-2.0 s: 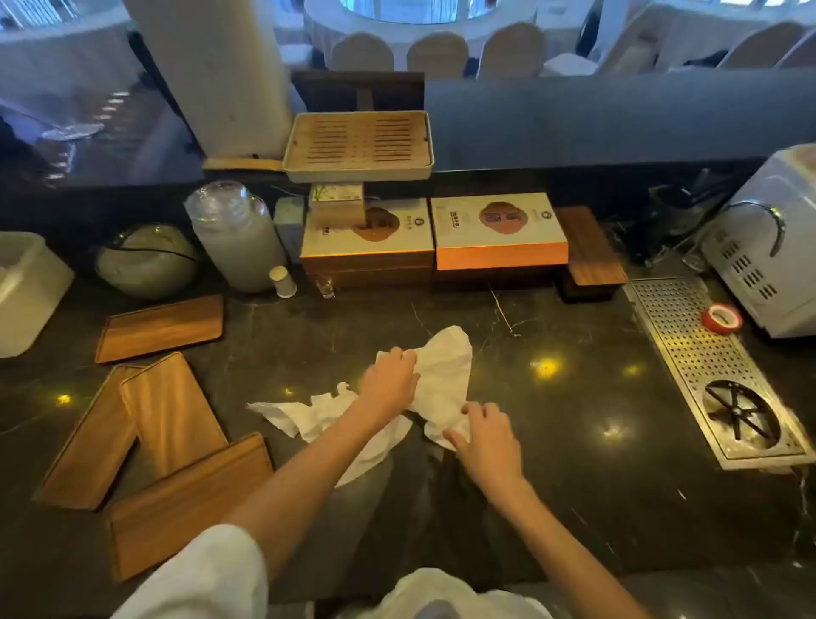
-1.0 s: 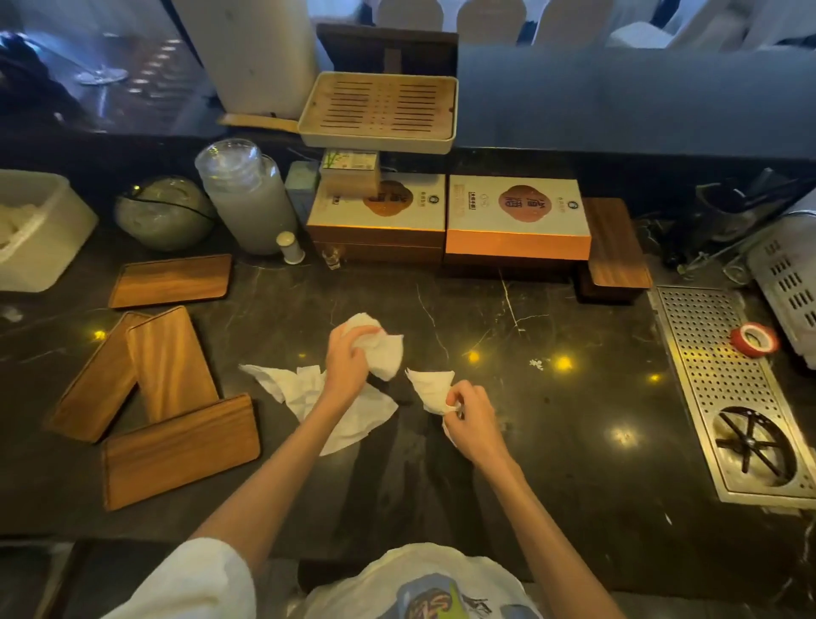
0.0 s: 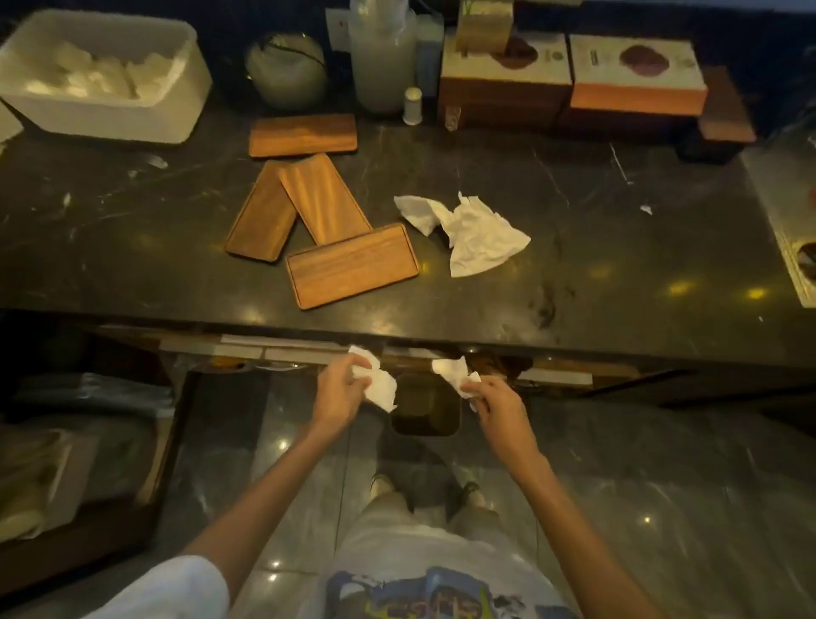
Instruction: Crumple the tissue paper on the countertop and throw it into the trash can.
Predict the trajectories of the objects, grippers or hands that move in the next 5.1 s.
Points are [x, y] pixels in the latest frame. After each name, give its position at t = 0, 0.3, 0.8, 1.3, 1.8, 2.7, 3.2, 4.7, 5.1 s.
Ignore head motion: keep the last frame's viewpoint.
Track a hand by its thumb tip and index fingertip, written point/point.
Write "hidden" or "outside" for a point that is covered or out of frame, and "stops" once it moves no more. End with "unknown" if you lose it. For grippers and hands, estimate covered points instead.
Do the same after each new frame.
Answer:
white tissue paper: [375, 380] [408, 409] [406, 412] [412, 405] [410, 407] [410, 407] [410, 407] hidden hidden
white tissue paper: [455, 375] [483, 398] [453, 411] [430, 409] [430, 412] [430, 412] [430, 412] hidden hidden
white tissue paper: [420, 212] [420, 212] [420, 212] [420, 212] [420, 212] [420, 212] [420, 212] [454, 223] [457, 225]
white tissue paper: [482, 237] [482, 237] [482, 237] [482, 237] [482, 237] [482, 237] [482, 237] [491, 224] [528, 218]
left hand: [367, 382]/[371, 368] [408, 413]/[405, 395] [393, 416]/[397, 413] [416, 413]/[410, 399] [410, 421]/[406, 412] [381, 434]/[381, 395] [446, 355]/[439, 329] [453, 219]/[455, 207] [449, 217]/[462, 213]
right hand: [472, 399]/[462, 386] [493, 431]/[482, 409] [455, 418]/[452, 407] [430, 418]/[431, 405] [428, 428]/[441, 417] [451, 460]/[488, 414] [566, 390]/[573, 355] [514, 227]/[501, 207] [541, 228]/[529, 214]

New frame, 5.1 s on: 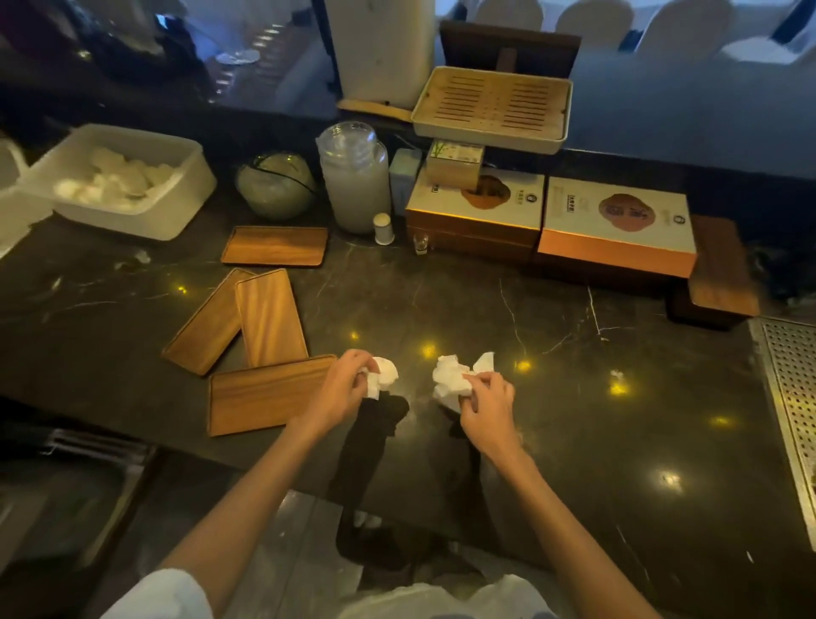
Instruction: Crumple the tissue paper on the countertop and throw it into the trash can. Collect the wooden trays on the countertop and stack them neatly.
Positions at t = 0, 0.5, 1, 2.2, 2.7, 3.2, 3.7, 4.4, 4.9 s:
white tissue paper: [380, 375] [307, 513] outside [356, 539] [380, 507] hidden hidden hidden hidden
white tissue paper: [458, 379] [395, 515] outside [375, 561] [385, 533] [384, 524] stops
left hand: [359, 375]/[375, 371] [283, 513]/[300, 511] outside [350, 545]/[355, 542] [377, 525]/[380, 517] [366, 538]/[370, 534] [281, 581]/[289, 562] [221, 553]/[237, 515] [196, 413]/[201, 409]
right hand: [466, 397]/[458, 376] [388, 548]/[390, 517] outside [381, 570]/[383, 563] [374, 532]/[386, 519] [378, 553]/[393, 538] outside/[351, 616] [281, 592]/[320, 542] [310, 430]/[337, 397]

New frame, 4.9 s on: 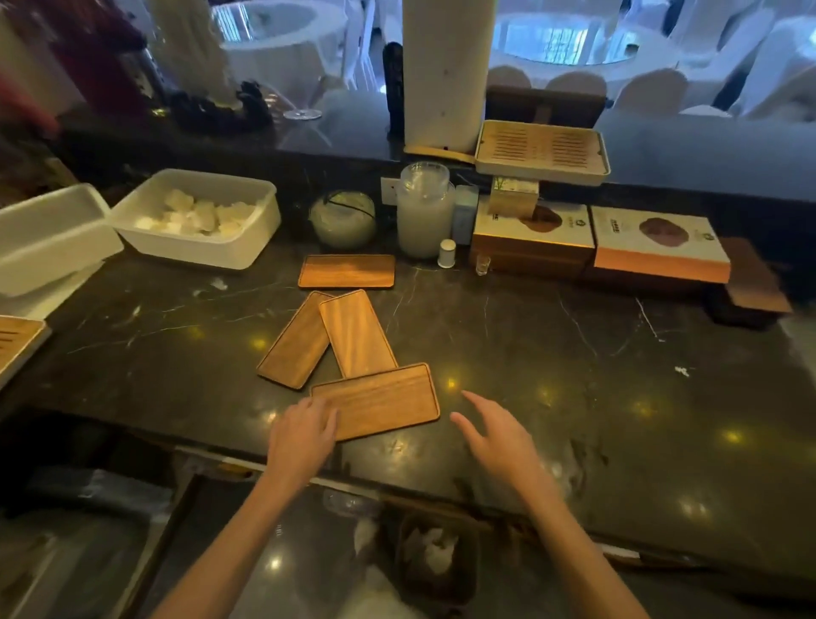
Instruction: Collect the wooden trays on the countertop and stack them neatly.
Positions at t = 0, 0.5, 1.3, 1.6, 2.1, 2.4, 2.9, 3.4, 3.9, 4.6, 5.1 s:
rectangular wooden tray: [376, 401] [373, 402] [507, 415] [502, 417] [500, 420] [500, 420] [500, 420] [500, 420] hidden hidden hidden
rectangular wooden tray: [357, 333] [357, 333] [357, 333] [357, 333] [357, 333] [358, 338] [452, 352] [497, 409] [497, 428] stops
left hand: [337, 409]/[334, 408] [322, 401]/[311, 398] [447, 401]/[447, 390] [449, 402]/[449, 394] [336, 367]/[333, 365] [352, 366]/[344, 361] [410, 333]/[425, 324] [440, 389]/[435, 382] [441, 403]/[439, 391] [442, 398]/[438, 387] [432, 383]/[424, 382]
right hand: [454, 415]/[465, 389] [425, 389]/[437, 388] [572, 427]/[571, 423] [565, 431]/[564, 431] [440, 354]/[441, 350] [387, 351]/[388, 350] [502, 341]/[509, 335] [552, 416]/[568, 406] [564, 440]/[574, 430] [567, 441]/[570, 434] [565, 429]/[578, 424]

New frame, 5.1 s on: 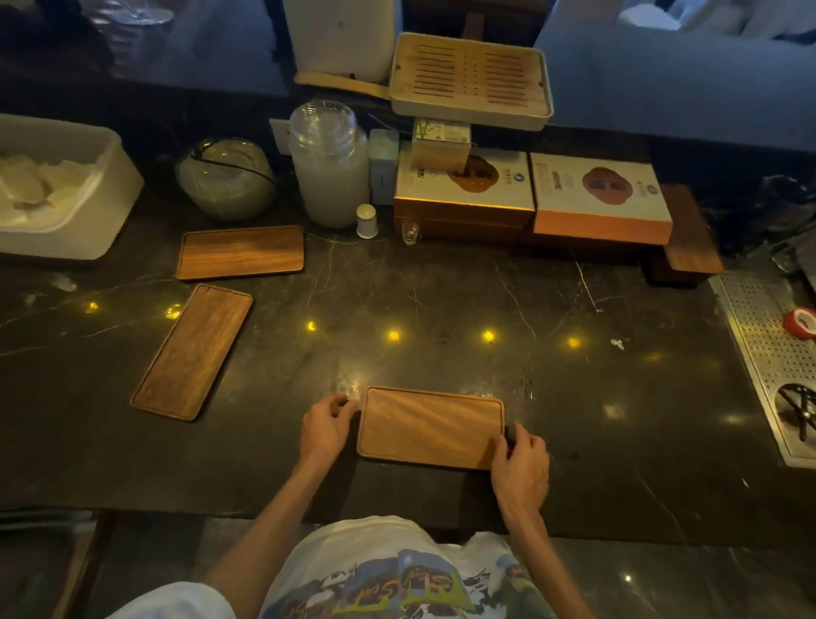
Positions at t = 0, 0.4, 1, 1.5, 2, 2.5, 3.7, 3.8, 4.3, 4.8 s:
rectangular wooden tray: [192, 351] [196, 351] [223, 362] [425, 409] [430, 429] [432, 428] [412, 429] [412, 429] [412, 429] hidden
rectangular wooden tray: [241, 251] [241, 251] [241, 251] [241, 251] [241, 251] [241, 251] [246, 250] [247, 255] [302, 288] [432, 425]
left hand: [354, 402]/[346, 397] [151, 396]/[132, 410] [154, 403]/[146, 404] [350, 408]/[349, 385] [372, 416]/[367, 393] [369, 409]/[368, 403] [182, 244]/[175, 248] [186, 251]/[177, 257] [231, 283]/[228, 280] [354, 415]/[358, 406]
right hand: [502, 436]/[516, 425] [280, 321]/[290, 308] [242, 306]/[251, 298] [487, 408]/[493, 399] [506, 443]/[504, 425] [510, 438]/[507, 421] [293, 252]/[304, 252] [287, 258]/[300, 254] [360, 284]/[370, 282] [505, 440]/[507, 429]

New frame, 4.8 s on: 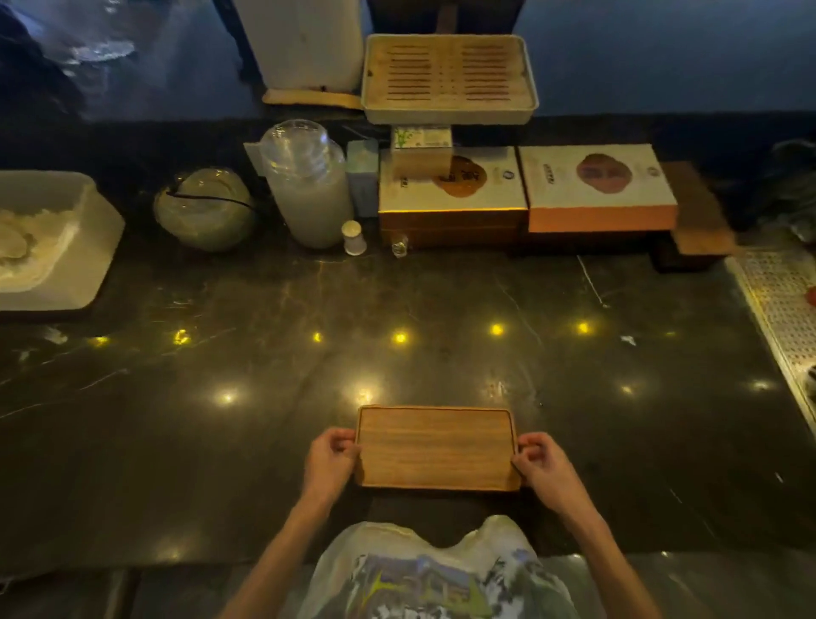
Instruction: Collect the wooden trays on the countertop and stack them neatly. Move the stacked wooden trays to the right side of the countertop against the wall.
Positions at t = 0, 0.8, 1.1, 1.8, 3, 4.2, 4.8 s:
rectangular wooden tray: hidden hidden hidden hidden [452, 442] [454, 445] [434, 436]
rectangular wooden tray: [437, 448] [441, 450] [440, 450] [441, 450] [452, 433] [454, 438] [442, 430]
left hand: [354, 448]/[357, 438] [363, 453]/[368, 439] [367, 454]/[367, 438] [382, 454]/[383, 443] [391, 459]/[394, 428] [392, 466]/[394, 436] [391, 475]/[383, 440]
right hand: [514, 458]/[515, 445] [510, 457]/[519, 439] [509, 453]/[526, 433] [504, 440]/[504, 431] [495, 471]/[510, 410] [499, 477]/[504, 440] [498, 463]/[502, 428]

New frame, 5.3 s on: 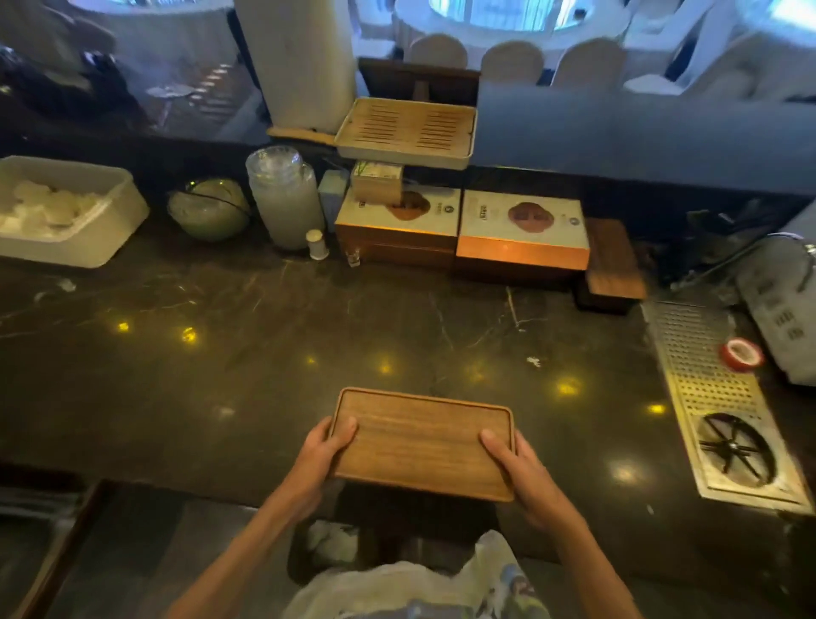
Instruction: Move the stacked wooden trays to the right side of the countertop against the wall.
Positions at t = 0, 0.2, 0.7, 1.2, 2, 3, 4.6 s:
rectangular wooden tray: [423, 443] [481, 470] [630, 452] [722, 316] [622, 245] [610, 247] hidden
left hand: [353, 424]/[358, 424] [408, 443]/[410, 441] [558, 402]/[550, 410] [683, 265]/[671, 286] [622, 270]/[595, 264] [582, 266]/[590, 273] unknown
right hand: [484, 438]/[481, 429] [546, 472]/[536, 460] [749, 401]/[691, 398] [764, 327]/[730, 331] [634, 254]/[628, 261] [622, 251]/[628, 245] unknown

